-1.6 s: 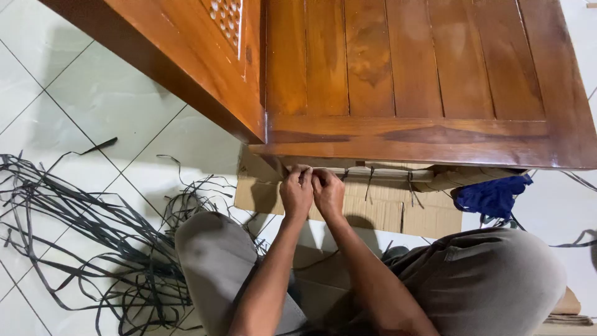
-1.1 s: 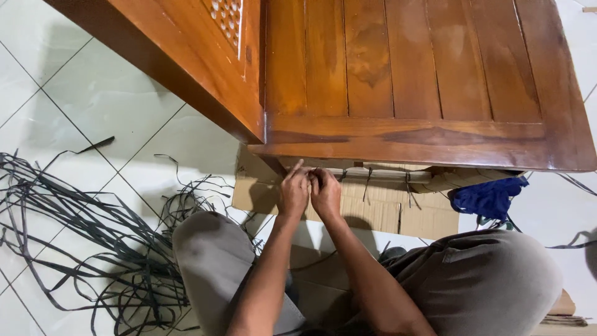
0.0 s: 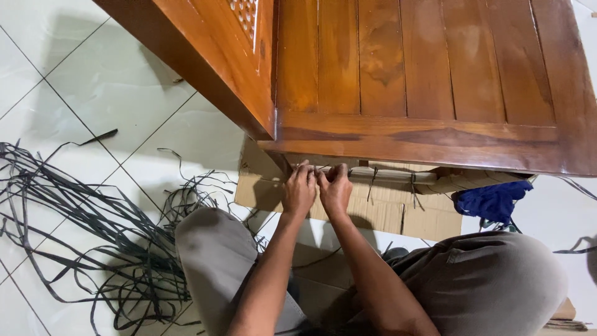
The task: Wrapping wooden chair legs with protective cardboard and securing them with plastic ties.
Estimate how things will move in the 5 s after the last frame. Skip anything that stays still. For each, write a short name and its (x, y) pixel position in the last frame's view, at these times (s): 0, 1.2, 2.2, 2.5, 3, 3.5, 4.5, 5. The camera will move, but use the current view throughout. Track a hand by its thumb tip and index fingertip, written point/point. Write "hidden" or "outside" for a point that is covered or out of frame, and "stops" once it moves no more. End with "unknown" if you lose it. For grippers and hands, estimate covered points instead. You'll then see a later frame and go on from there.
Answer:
right hand: (318, 171)/(331, 174) (318, 176)/(316, 173) (316, 176)/(315, 175) (315, 176)/(314, 175) (317, 175)/(316, 176) (319, 181)/(319, 183) (316, 191)/(316, 190) (329, 189)/(328, 190)

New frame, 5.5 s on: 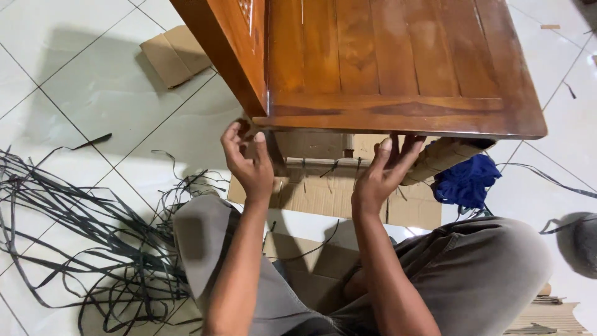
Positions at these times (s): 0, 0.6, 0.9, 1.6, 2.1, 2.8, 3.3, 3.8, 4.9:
wooden chair: (338, 62) (330, 66) (339, 55) (341, 47) (338, 52) (331, 51) stops
large flat cardboard sheet: (334, 182) (328, 175) (331, 157) (299, 139) (344, 137) stops
left hand: (257, 132)/(238, 123) (271, 125)/(261, 109) (287, 134)/(281, 121) (322, 150)/(304, 136) (302, 153)/(302, 145) (357, 224)/(359, 217) (382, 250)/(383, 243) stops
right hand: (385, 140)/(420, 137) (374, 124)/(412, 119) (386, 98)/(423, 91) (400, 98)/(424, 77) (391, 122)/(395, 125) (370, 200)/(371, 202) (392, 232)/(391, 233) (434, 277)/(447, 285) (411, 266)/(437, 264)

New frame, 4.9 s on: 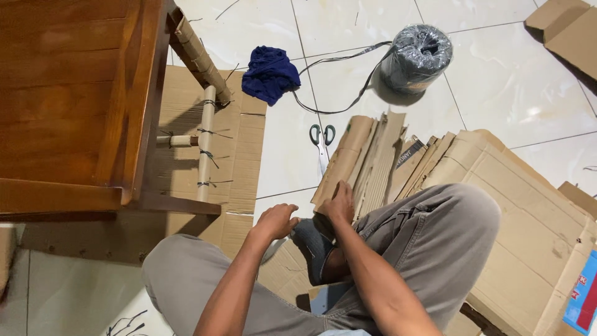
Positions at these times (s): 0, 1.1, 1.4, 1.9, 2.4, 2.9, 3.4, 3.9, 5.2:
curved cardboard strip: (384, 163) (380, 154) (387, 157) (405, 134) (305, 152) (238, 182) (187, 217) stops
left hand: (296, 219)/(295, 210) (294, 215)/(294, 206) (294, 215)/(294, 206) (294, 213)/(294, 204) (272, 177)/(266, 156) (237, 208)/(234, 194) (184, 230)/(175, 221) (184, 228)/(195, 235) (189, 207)/(165, 204)
right hand: (327, 201)/(340, 181) (353, 194)/(365, 195) (367, 195)/(369, 196) (373, 172)/(371, 173) (302, 189)/(294, 182) (250, 201)/(245, 183) (197, 217)/(184, 197) (192, 229)/(182, 199) (191, 233)/(188, 209)

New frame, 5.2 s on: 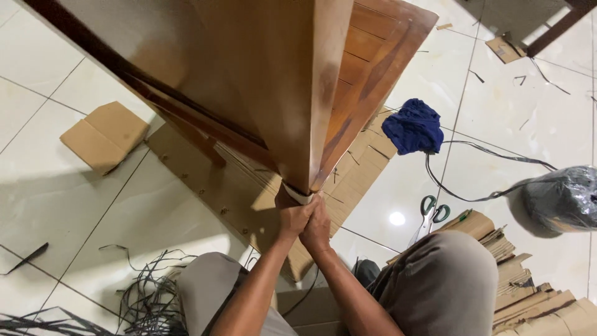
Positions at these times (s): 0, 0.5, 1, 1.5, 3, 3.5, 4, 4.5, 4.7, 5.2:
curved cardboard strip: (298, 197) (299, 211) (302, 221) (300, 225) (298, 220) stops
left hand: (324, 194)/(306, 180) (324, 211)/(290, 182) (317, 215)/(290, 194) (314, 224)/(279, 191) (306, 225)/(282, 201) (254, 244)/(252, 235) (245, 271)/(247, 272) (243, 297)/(244, 298) (243, 304)/(243, 305) (243, 309)/(240, 311)
right hand: (299, 213)/(311, 193) (302, 221)/(307, 203) (304, 219)/(316, 196) (304, 226)/(321, 203) (306, 229)/(320, 208) (302, 251)/(307, 251) (279, 291)/(274, 288) (277, 287)/(272, 283) (274, 288)/(269, 285) (271, 291)/(268, 287)

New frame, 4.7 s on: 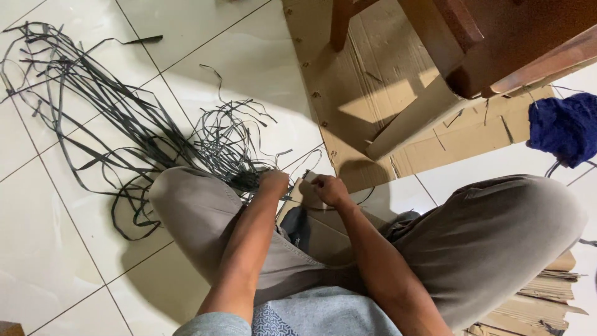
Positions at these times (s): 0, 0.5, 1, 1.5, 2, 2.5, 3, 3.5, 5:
curved cardboard strip: (416, 119) (416, 119) (416, 119) (416, 119) (421, 122) (426, 117) (430, 114) (426, 116) (420, 123)
black plastic tie: hidden (298, 167) (315, 154) (340, 135) (422, 167) (446, 137) (453, 115) (449, 120) (429, 120)
left hand: (281, 187)/(280, 187) (280, 189)/(277, 190) (303, 149)/(308, 149) (326, 114)/(332, 107) (442, 144)/(404, 93) (438, 129)/(425, 90) (430, 133)/(426, 98) (427, 132)/(425, 108) (416, 88)/(420, 78)
right hand: (316, 188)/(312, 184) (313, 188)/(311, 185) (328, 155)/(325, 156) (352, 147)/(350, 150) (434, 166)/(430, 173) (449, 144)/(442, 149) (456, 119)/(456, 112) (427, 122)/(440, 131) (424, 128)/(437, 134)

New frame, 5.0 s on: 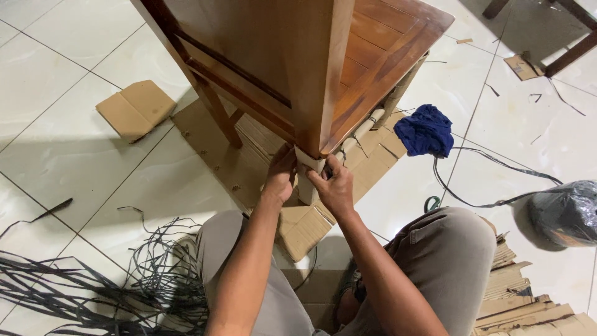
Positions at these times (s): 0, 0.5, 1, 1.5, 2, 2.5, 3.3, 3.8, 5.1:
black plastic tie: (315, 165) (304, 162) (300, 165) (304, 171) (310, 180) (304, 189) (304, 188) (305, 187) (311, 186)
left hand: (297, 146)/(298, 138) (294, 148)/(293, 148) (287, 156)/(279, 151) (296, 166)/(293, 165) (302, 180)/(304, 181) (300, 184)/(302, 184) (302, 193)/(304, 190) (306, 196)/(307, 188) (313, 189)/(316, 188)
right hand: (310, 174)/(321, 175) (310, 173)/(319, 174) (308, 173)/(317, 170) (311, 175)/(326, 159) (321, 180)/(317, 179) (303, 199)/(299, 199) (309, 182)/(307, 187) (307, 183)/(308, 187) (315, 187)/(317, 188)

